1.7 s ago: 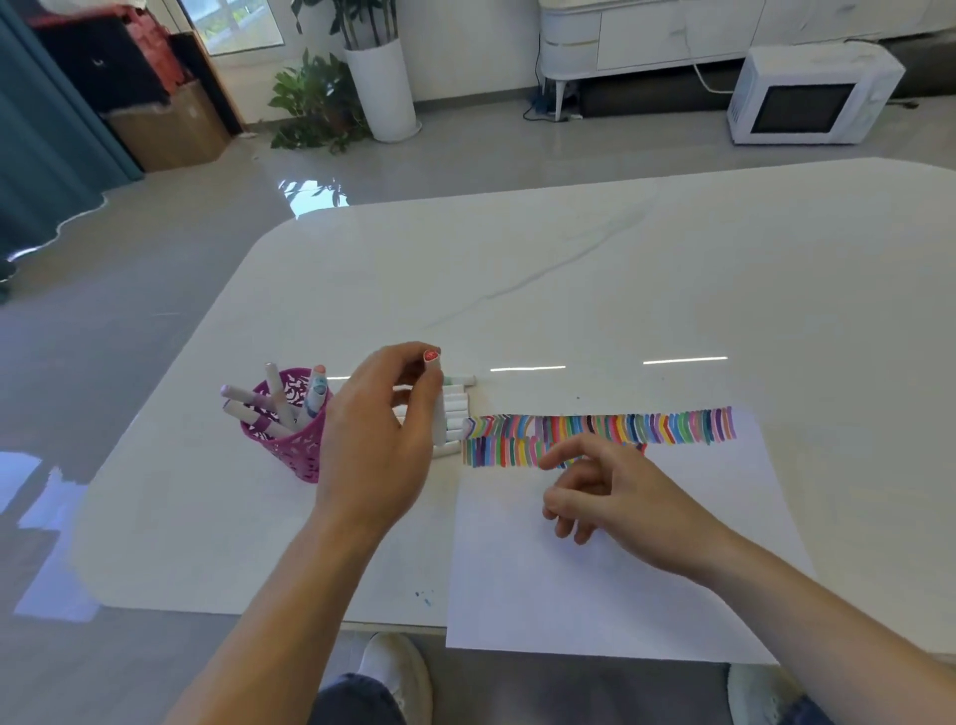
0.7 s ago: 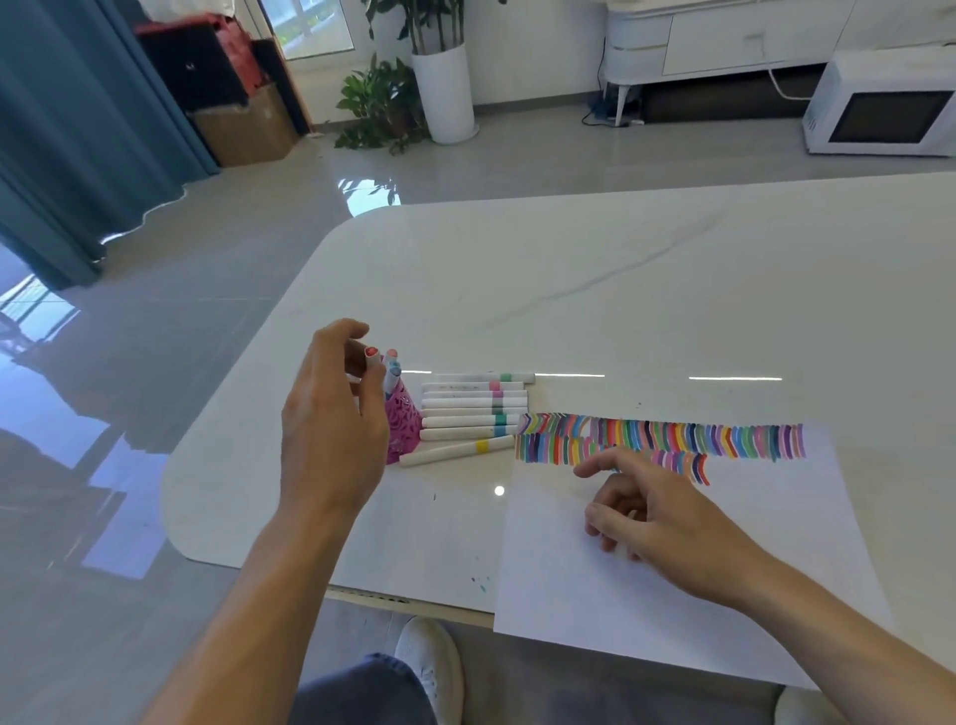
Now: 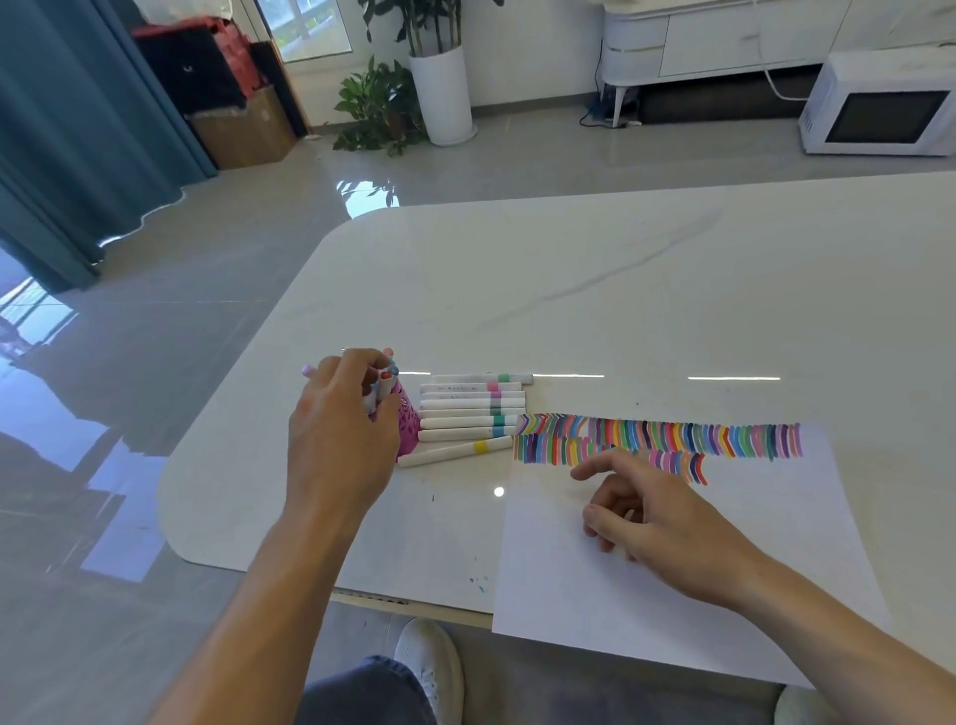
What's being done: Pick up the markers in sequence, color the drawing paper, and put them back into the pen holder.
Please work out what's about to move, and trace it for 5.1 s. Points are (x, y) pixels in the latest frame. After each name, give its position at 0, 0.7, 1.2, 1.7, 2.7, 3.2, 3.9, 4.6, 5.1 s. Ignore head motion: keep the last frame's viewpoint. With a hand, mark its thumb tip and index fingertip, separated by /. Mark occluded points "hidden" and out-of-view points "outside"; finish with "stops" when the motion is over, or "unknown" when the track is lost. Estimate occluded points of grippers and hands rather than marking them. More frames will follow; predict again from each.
white marker with yellow band: (456, 451) (477, 447) (487, 454) (578, 465) (733, 465) (762, 486) (765, 492) (795, 462) (780, 467)
left hand: (392, 388)/(389, 358) (480, 448)/(483, 423) (489, 449)/(489, 451) (588, 436)/(593, 376) (685, 451)/(696, 460) (693, 464)/(713, 474) (670, 473)/(707, 484) (680, 450)/(695, 448) (683, 476)/(704, 474)
right hand: (584, 509)/(572, 479) (588, 508)/(573, 478) (589, 508)/(574, 482) (598, 469)/(588, 460) (700, 465)/(748, 490) (734, 479)/(789, 516) (729, 481)/(798, 524) (775, 449)/(815, 497) (789, 451)/(747, 438)

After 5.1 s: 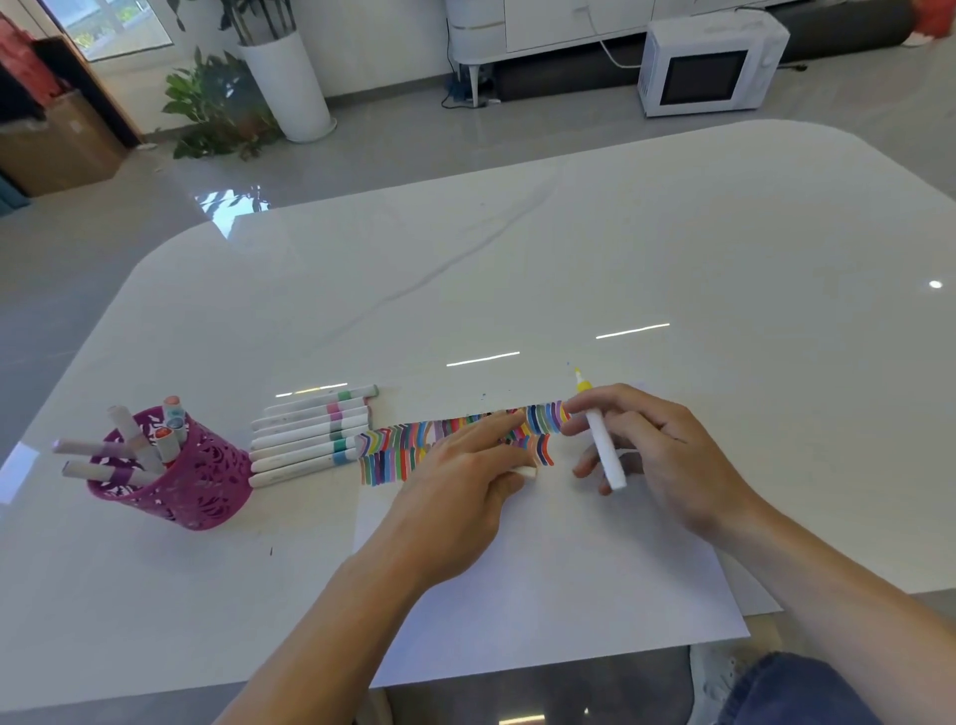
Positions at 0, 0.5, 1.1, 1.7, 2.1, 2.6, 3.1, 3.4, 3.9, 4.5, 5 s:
white marker with yellow band: (602, 438) (615, 437) (612, 447) (615, 455) (621, 455) (611, 422) (614, 370) (593, 364) (550, 380) (543, 386) (545, 391)
left hand: (520, 466)/(543, 458) (518, 480)/(538, 473) (513, 473)/(537, 468) (513, 473)/(537, 466) (516, 474)/(538, 463) (506, 460)/(523, 445) (490, 425)/(505, 406) (478, 408)/(493, 408) (467, 409)/(493, 403) (467, 418)/(494, 420) (471, 422)/(495, 432)
right hand: (612, 418)/(570, 415) (587, 414)/(562, 429) (579, 436)/(595, 444) (576, 448)/(602, 457) (586, 451)/(609, 458) (573, 422)/(589, 420) (584, 379)/(578, 376) (583, 353)/(569, 369) (541, 368)/(537, 384) (531, 376)/(527, 398) (535, 385)/(529, 401)

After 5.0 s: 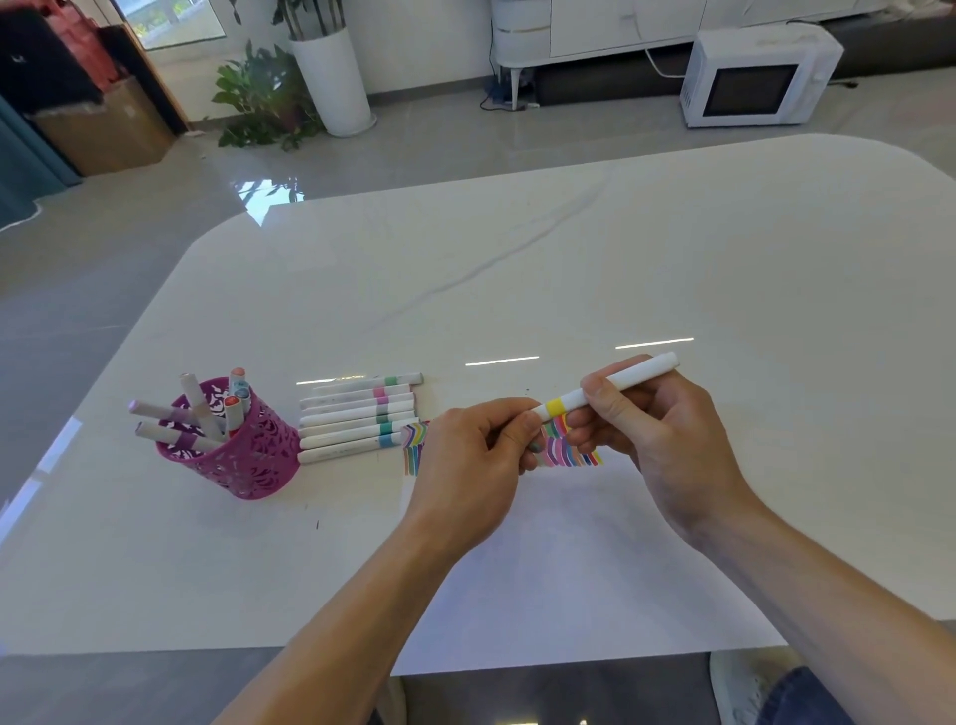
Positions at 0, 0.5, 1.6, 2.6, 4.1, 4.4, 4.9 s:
white marker with yellow band: (602, 387) (572, 396) (201, 363) (240, 401) (240, 409) stops
white marker with blue band: (351, 448) (351, 448) (351, 448) (351, 448) (388, 444) (388, 447) (377, 448)
left hand: (525, 413)/(549, 424) (528, 406)/(539, 408) (177, 341)/(178, 306) (240, 403)/(239, 377) (386, 445)/(388, 430) (384, 447)/(386, 432) (375, 444)/(378, 440)
right hand: (593, 381)/(585, 396) (555, 401)/(541, 418) (485, 486)/(483, 486) (482, 488)/(480, 488) (505, 486)/(501, 482) stops

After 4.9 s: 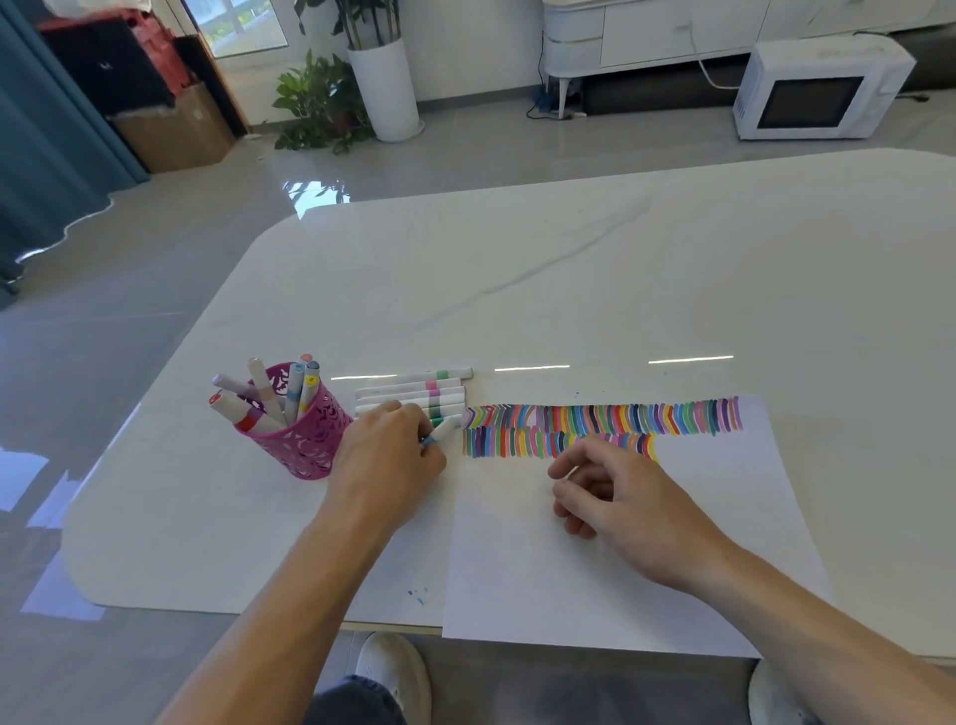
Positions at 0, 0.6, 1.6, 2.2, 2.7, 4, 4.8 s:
white marker with blue band: (429, 439) (490, 439) (659, 473) (677, 475) (693, 433) (698, 461) (695, 465)
left hand: (429, 435)/(431, 432) (482, 404)/(483, 354) (623, 458)/(616, 476) (607, 451)/(625, 455) (608, 464)/(616, 447) (613, 495)/(618, 479) (609, 499)/(615, 481)
right hand: (555, 482)/(553, 480) (527, 484)/(525, 483) (631, 473)/(655, 488) (641, 457)/(703, 498) (683, 426)/(659, 405) (658, 445)/(682, 455) (661, 458)/(681, 467)

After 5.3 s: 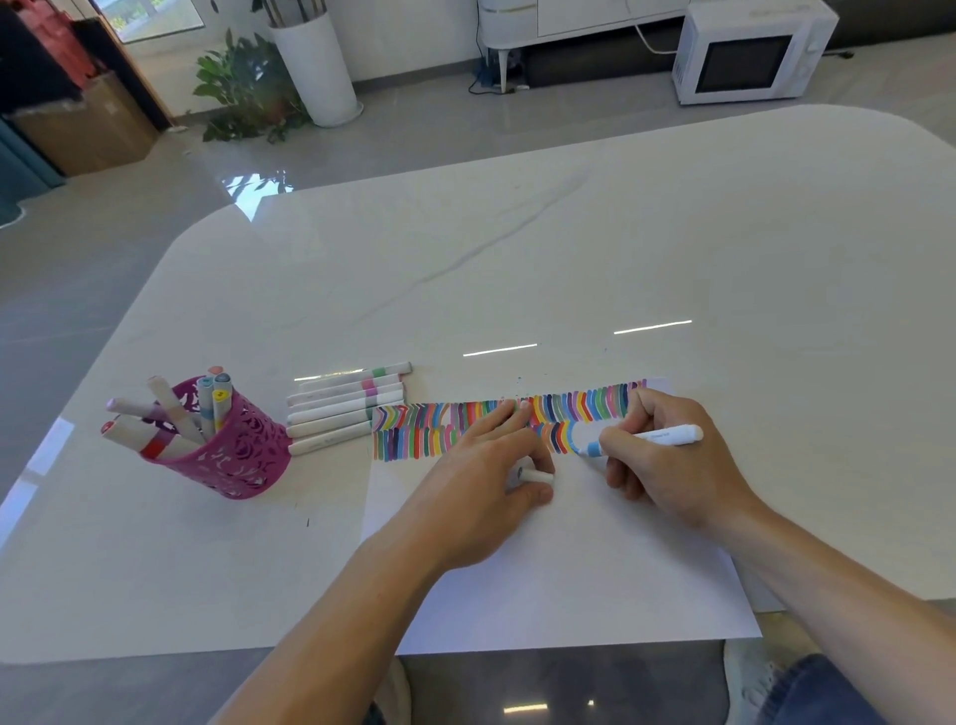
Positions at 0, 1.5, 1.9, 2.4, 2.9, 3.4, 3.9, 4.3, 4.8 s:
white marker with blue band: (641, 439) (594, 369) (585, 375) (581, 388) (482, 383) (210, 380) (188, 384) (216, 385) (211, 395)
left hand: (553, 485)/(558, 467) (501, 409)/(520, 396) (511, 413)/(532, 410) (506, 414)/(534, 411) (416, 384)/(429, 372) (179, 359)/(175, 328) (204, 384)/(180, 364) (226, 401)/(218, 382) (333, 410)/(333, 388)
right hand: (602, 436)/(630, 446) (576, 358)/(573, 379) (567, 369)/(565, 389) (561, 385)/(557, 404) (522, 413)/(528, 412) (492, 477)/(491, 456) (492, 478)/(493, 463) (494, 480)/(493, 464) (506, 475)/(505, 461)

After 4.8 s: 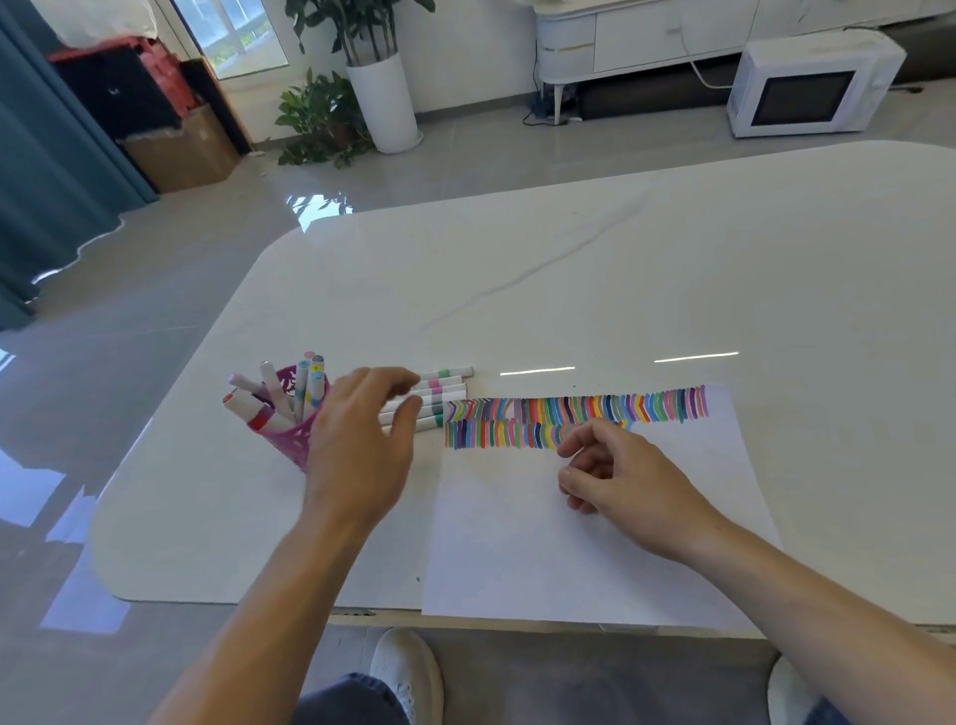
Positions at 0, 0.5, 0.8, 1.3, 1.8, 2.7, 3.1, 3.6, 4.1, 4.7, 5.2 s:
white marker with dark green band: (423, 425) (432, 431) (437, 426) (486, 390) (569, 430) (637, 458) (653, 461) (671, 422) (656, 442) (697, 437) (688, 438)
left hand: (413, 399)/(414, 380) (424, 430)/(434, 417) (425, 425)/(431, 418) (472, 396)/(487, 364) (557, 411)/(560, 341) (584, 449)/(600, 453) (578, 436)/(592, 440) (592, 460)/(596, 448) (591, 462)/(596, 448) stops
right hand: (562, 471)/(562, 458) (571, 473)/(571, 460) (569, 471)/(569, 458) (561, 469)/(560, 459) (553, 460)/(557, 423) (594, 466)/(645, 483) (607, 454)/(662, 489) (661, 415)/(635, 397) (656, 443)/(642, 420) (660, 429)/(670, 429) (653, 428)/(669, 437)

